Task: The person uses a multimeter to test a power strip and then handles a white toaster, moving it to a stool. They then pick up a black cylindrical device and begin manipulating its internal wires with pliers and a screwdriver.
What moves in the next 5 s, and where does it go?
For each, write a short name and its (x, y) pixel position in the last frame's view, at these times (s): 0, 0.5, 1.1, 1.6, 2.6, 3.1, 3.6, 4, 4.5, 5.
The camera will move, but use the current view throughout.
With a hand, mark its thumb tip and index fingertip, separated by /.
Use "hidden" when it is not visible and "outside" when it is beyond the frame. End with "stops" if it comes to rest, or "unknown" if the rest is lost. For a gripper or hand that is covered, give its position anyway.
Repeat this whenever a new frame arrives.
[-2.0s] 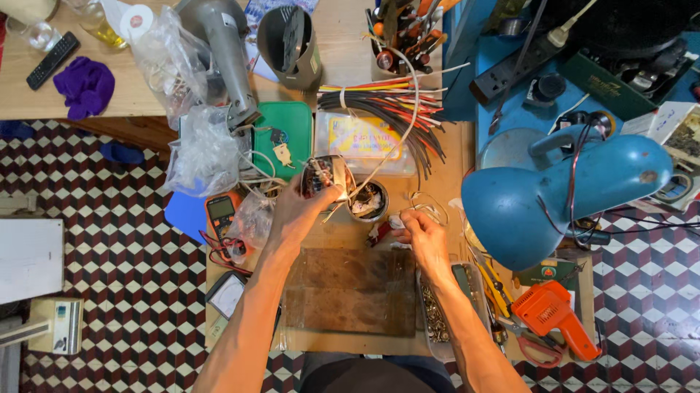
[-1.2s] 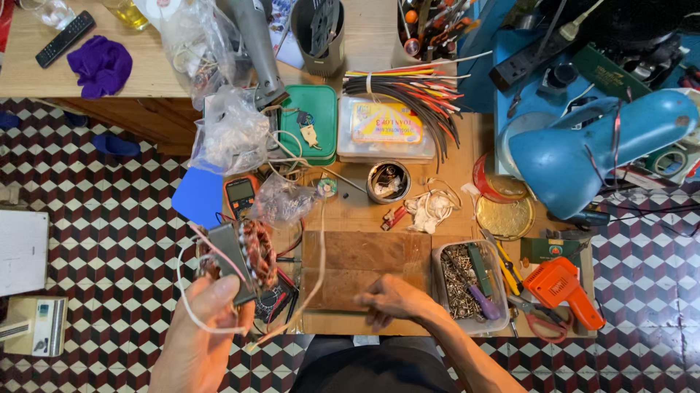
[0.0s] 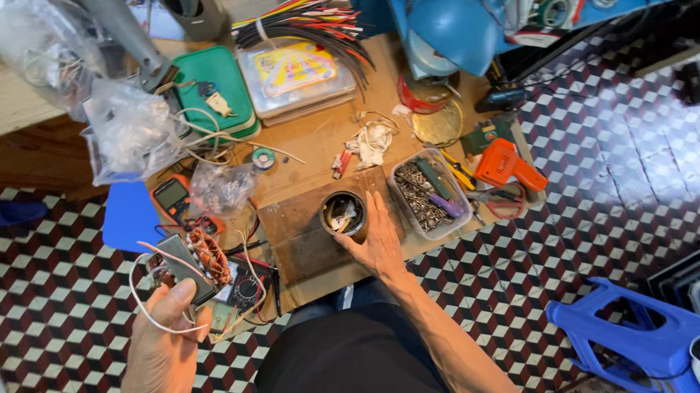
motor stator with copper windings and lead wires: (190, 267) (195, 254) (116, 329) (186, 253) (296, 216) (302, 217) (298, 213) stops
left hand: (187, 282)/(197, 280) (205, 273)/(209, 263) (143, 327)/(167, 322) (215, 245)/(232, 245) (313, 208)/(274, 212) (313, 206)/(278, 203) (347, 179)/(325, 164) (373, 188)/(352, 178) (359, 204)/(338, 198) (364, 219)/(352, 206)
right hand: (342, 239)/(373, 193) (367, 257)/(373, 242) (289, 266)/(279, 243) (310, 270)/(303, 255) (397, 271)/(400, 259) (420, 246)/(423, 233) (538, 13)/(527, 15) outside outside (612, 46)/(624, 32)

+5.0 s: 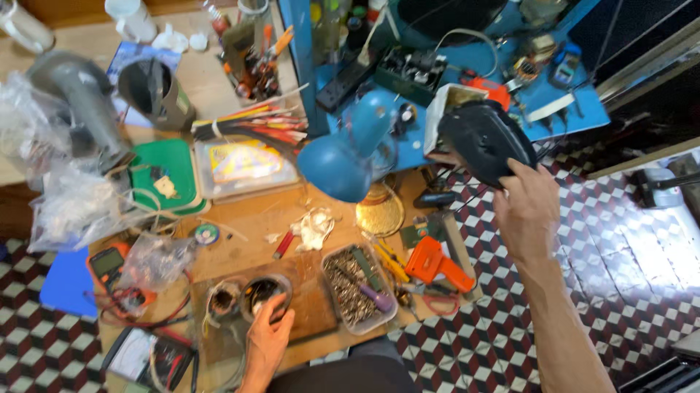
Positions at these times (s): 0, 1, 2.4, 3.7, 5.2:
motor stator with copper windings and lead wires: (224, 298) (224, 298) (233, 295) (294, 277) (293, 279)
black oval plastic lid: (488, 143) (275, 288) (301, 280) stops
left hand: (291, 310)/(284, 294) (268, 300)/(265, 293) (254, 297)/(216, 279) (291, 285)/(272, 261) (302, 261)/(303, 255)
right hand: (499, 191)/(504, 183) (298, 302)/(309, 293) (349, 350)/(357, 340) (332, 263)/(331, 256) (333, 267)/(329, 259)

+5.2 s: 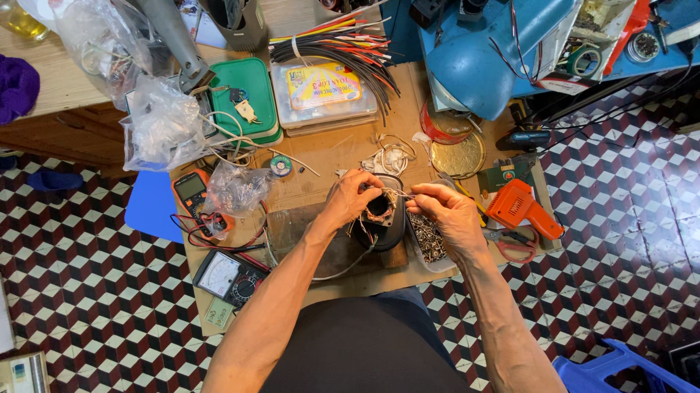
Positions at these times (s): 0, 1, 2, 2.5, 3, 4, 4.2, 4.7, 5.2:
left hand: (379, 192)/(378, 187) (365, 199)/(366, 194) (361, 210)/(365, 198) (355, 206)/(355, 200) (362, 200)/(363, 198) (363, 201)/(364, 198) (363, 201)/(360, 195) stops
right hand: (421, 197)/(413, 189) (393, 188)/(393, 185) (383, 205)/(383, 207) (383, 203)/(383, 206) (386, 200)/(385, 204) (385, 197)/(385, 203) (387, 202)/(387, 197) (380, 203)/(382, 190) (380, 202)/(380, 191)

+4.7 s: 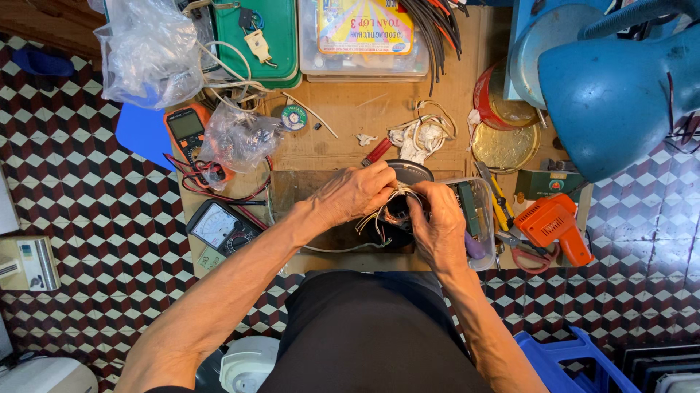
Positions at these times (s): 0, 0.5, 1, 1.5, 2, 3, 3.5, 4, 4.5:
motor stator with copper windings and lead wires: (399, 207) (400, 206) (400, 205) (398, 207) (399, 204) (403, 205) (406, 195) (406, 197) (400, 205)
left hand: (390, 192)/(388, 183) (389, 194)/(385, 185) (391, 183)/(396, 174) (398, 193)/(392, 184) (399, 190)/(393, 180) (408, 189)/(409, 184) (411, 177)/(411, 175) (413, 178)/(414, 174) (405, 193)/(407, 187)
right hand: (410, 200)/(416, 188) (411, 201)/(414, 190) (412, 200)/(421, 184) (411, 199)/(418, 191) (410, 199)/(414, 191) (427, 221)/(421, 210) (452, 219)/(449, 197) (463, 218)/(458, 194) (476, 240)/(482, 218)

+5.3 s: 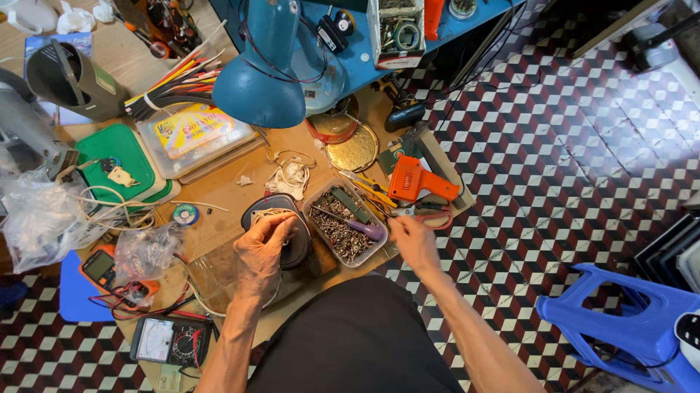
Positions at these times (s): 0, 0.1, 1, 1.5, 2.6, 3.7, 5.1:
motor stator with copper windings and lead wires: (271, 224) (270, 224) (266, 226) (267, 227) (265, 214) stops
yellow-handled pliers: (375, 196) (375, 196) (375, 196) (375, 196) (338, 173) (279, 191) (299, 194)
left hand: (289, 222)/(291, 215) (288, 222)/(289, 211) (268, 222)/(267, 218) (271, 222)/(274, 212) (260, 191)/(268, 189) (259, 183)/(262, 183) (269, 183)/(272, 185)
right hand: (392, 222)/(392, 227) (413, 231)/(415, 225) (356, 213)/(357, 204) (363, 214)/(362, 205) (348, 174)/(335, 157) (301, 204)/(276, 172) (313, 205)/(289, 178)

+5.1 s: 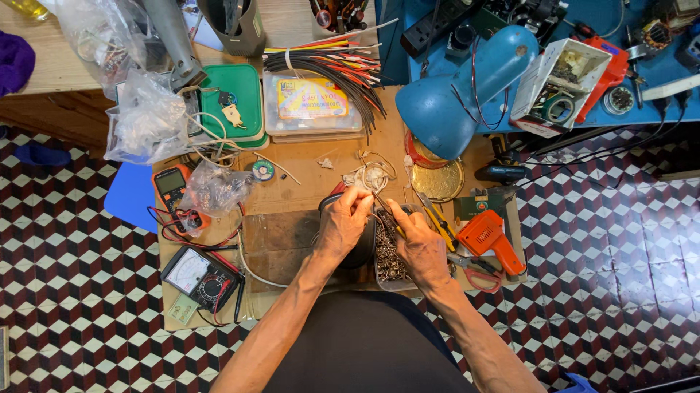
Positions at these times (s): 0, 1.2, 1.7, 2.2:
motor stator with copper windings and lead wires: (352, 224) (351, 222) (342, 214) (342, 214)
yellow-handled pliers: (394, 221) (435, 222) (417, 218) (403, 224)
left hand: (370, 197)/(369, 199) (371, 198)/(378, 191) (384, 201)/(368, 172) (275, 259)/(292, 272)
right hand: (397, 234)/(390, 201) (428, 231)/(436, 226) (408, 234)/(430, 209) (404, 237)/(407, 249)

